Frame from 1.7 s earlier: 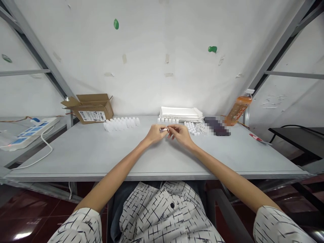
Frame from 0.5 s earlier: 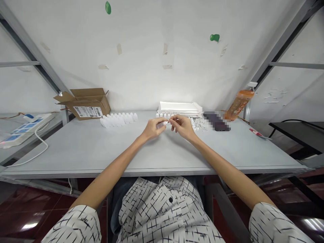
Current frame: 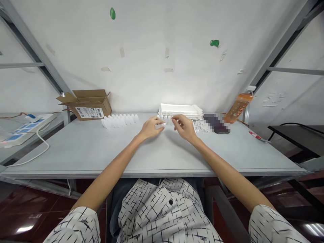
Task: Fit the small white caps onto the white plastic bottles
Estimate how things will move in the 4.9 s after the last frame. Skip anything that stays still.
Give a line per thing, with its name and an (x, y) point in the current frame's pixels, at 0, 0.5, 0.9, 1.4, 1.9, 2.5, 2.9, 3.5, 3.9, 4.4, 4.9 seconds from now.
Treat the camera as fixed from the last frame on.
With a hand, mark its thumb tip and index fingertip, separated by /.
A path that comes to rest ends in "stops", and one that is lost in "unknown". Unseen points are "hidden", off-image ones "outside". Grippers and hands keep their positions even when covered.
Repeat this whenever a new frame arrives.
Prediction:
small white plastic bottle with cap: (161, 125) (152, 120) (152, 121) (154, 120) stops
small translucent white plastic bottle: (137, 118) (137, 118) (137, 118) (137, 118) (137, 118) (137, 118) (136, 119) (143, 124) (146, 126) (144, 123) (146, 119)
left hand: (163, 127)/(165, 125) (155, 122)/(155, 121) (155, 124)/(154, 121) (158, 123)/(154, 121) (160, 124)/(156, 116) (136, 114)/(135, 112) (138, 117)/(138, 115) (146, 120)/(143, 121) (149, 123)/(145, 124) (147, 126)/(143, 127) (152, 121)/(148, 119)
right hand: (174, 119)/(172, 122) (187, 113)/(185, 116) (187, 115)/(185, 118) (187, 116)/(185, 119) (186, 117)/(184, 120) (184, 119)/(182, 122) (184, 119)/(182, 121) (196, 111)/(193, 113) (206, 114)/(204, 116) (200, 125)/(198, 125) (200, 126)/(197, 125)

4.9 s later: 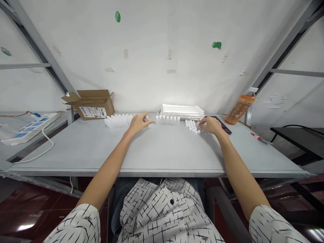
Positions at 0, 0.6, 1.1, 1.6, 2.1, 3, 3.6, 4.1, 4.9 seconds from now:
small translucent white plastic bottle: (148, 119) (158, 121) (164, 127) (165, 129) (165, 129) stops
small white nozzle insert: (199, 125) (198, 118) (175, 127) (173, 128) (170, 129) (170, 130) (171, 129) (169, 129) (168, 131)
left hand: (154, 121)/(150, 119) (164, 121)/(163, 122) (169, 129)/(170, 127) (172, 133)/(171, 127) (172, 131)/(172, 130) (170, 133)/(170, 133) (172, 134)/(169, 132) (171, 135)/(172, 131) (165, 136)/(174, 130)
right hand: (202, 126)/(199, 126) (198, 118)/(196, 118) (177, 127)/(175, 129) (175, 128)/(173, 129) (173, 130)/(170, 130) (173, 130)/(171, 131) (173, 129)/(171, 130) (171, 131)/(168, 133) (170, 134)/(168, 135)

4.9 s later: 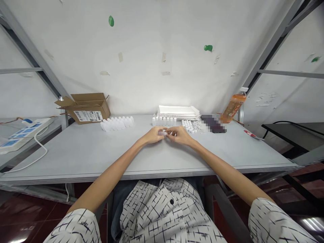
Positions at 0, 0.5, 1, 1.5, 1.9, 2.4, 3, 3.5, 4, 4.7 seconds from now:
left hand: (163, 137)/(171, 131) (163, 138)/(171, 132) (167, 132)/(167, 127) (166, 136)/(168, 130) (168, 133)/(168, 130) (169, 132)/(168, 131) (169, 128)/(166, 133) (168, 125)/(166, 134) (169, 127)/(167, 135) (170, 131)/(167, 136)

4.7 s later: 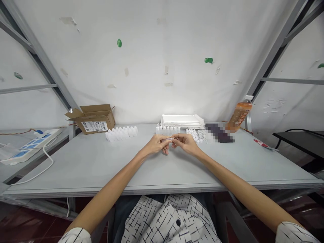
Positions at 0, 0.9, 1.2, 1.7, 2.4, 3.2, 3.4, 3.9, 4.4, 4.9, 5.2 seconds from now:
left hand: (175, 141)/(172, 147) (173, 136)/(168, 144) (173, 136)/(168, 144) (172, 135)/(165, 143) (166, 135)/(165, 140) (169, 132)/(168, 139) (173, 136)/(171, 136) (172, 138)/(172, 138) (173, 139)/(172, 140) (171, 140)/(173, 138) (170, 141)/(173, 138)

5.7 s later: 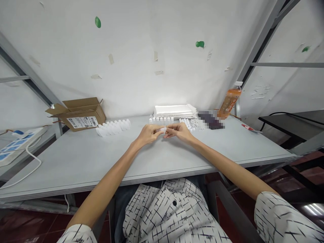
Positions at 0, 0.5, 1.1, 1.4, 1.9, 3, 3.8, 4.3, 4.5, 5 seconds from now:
small translucent white plastic bottle: (163, 130) (162, 131) (162, 128) (159, 128) (156, 124) (152, 119) (159, 127) stops
small white nozzle insert: (166, 130) (165, 130) (166, 125) (163, 124) (161, 123) (153, 114) hidden hidden hidden hidden
small white cap: hidden hidden hidden hidden (186, 123) (175, 133) (163, 129) stops
left hand: (163, 131)/(166, 128) (161, 134)/(165, 130) (164, 132)/(164, 129) (163, 132)/(163, 126) (158, 128)/(161, 126) (152, 117)/(152, 120) (162, 124)/(161, 128) (161, 126)/(161, 130) stops
right hand: (165, 129)/(165, 132) (165, 131)/(165, 132) (168, 122)/(168, 122) (182, 113)/(182, 117) (187, 124)/(186, 124) (169, 135)/(170, 136) (163, 129)/(162, 129) (163, 131)/(163, 134) (162, 131)/(168, 138) (161, 129)/(164, 132)

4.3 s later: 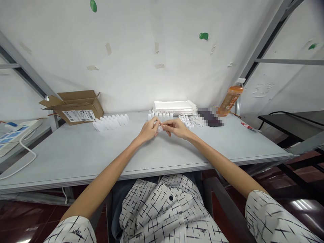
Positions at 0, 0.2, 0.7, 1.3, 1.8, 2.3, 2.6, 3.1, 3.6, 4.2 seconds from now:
right hand: (161, 126)/(162, 130) (160, 127)/(167, 134) (160, 125)/(163, 128) (161, 122)/(163, 132) (160, 127)/(163, 132) (160, 130)/(162, 133) (160, 127)/(166, 136) (160, 128)/(164, 133) (161, 129)/(163, 132) (160, 131)/(164, 135)

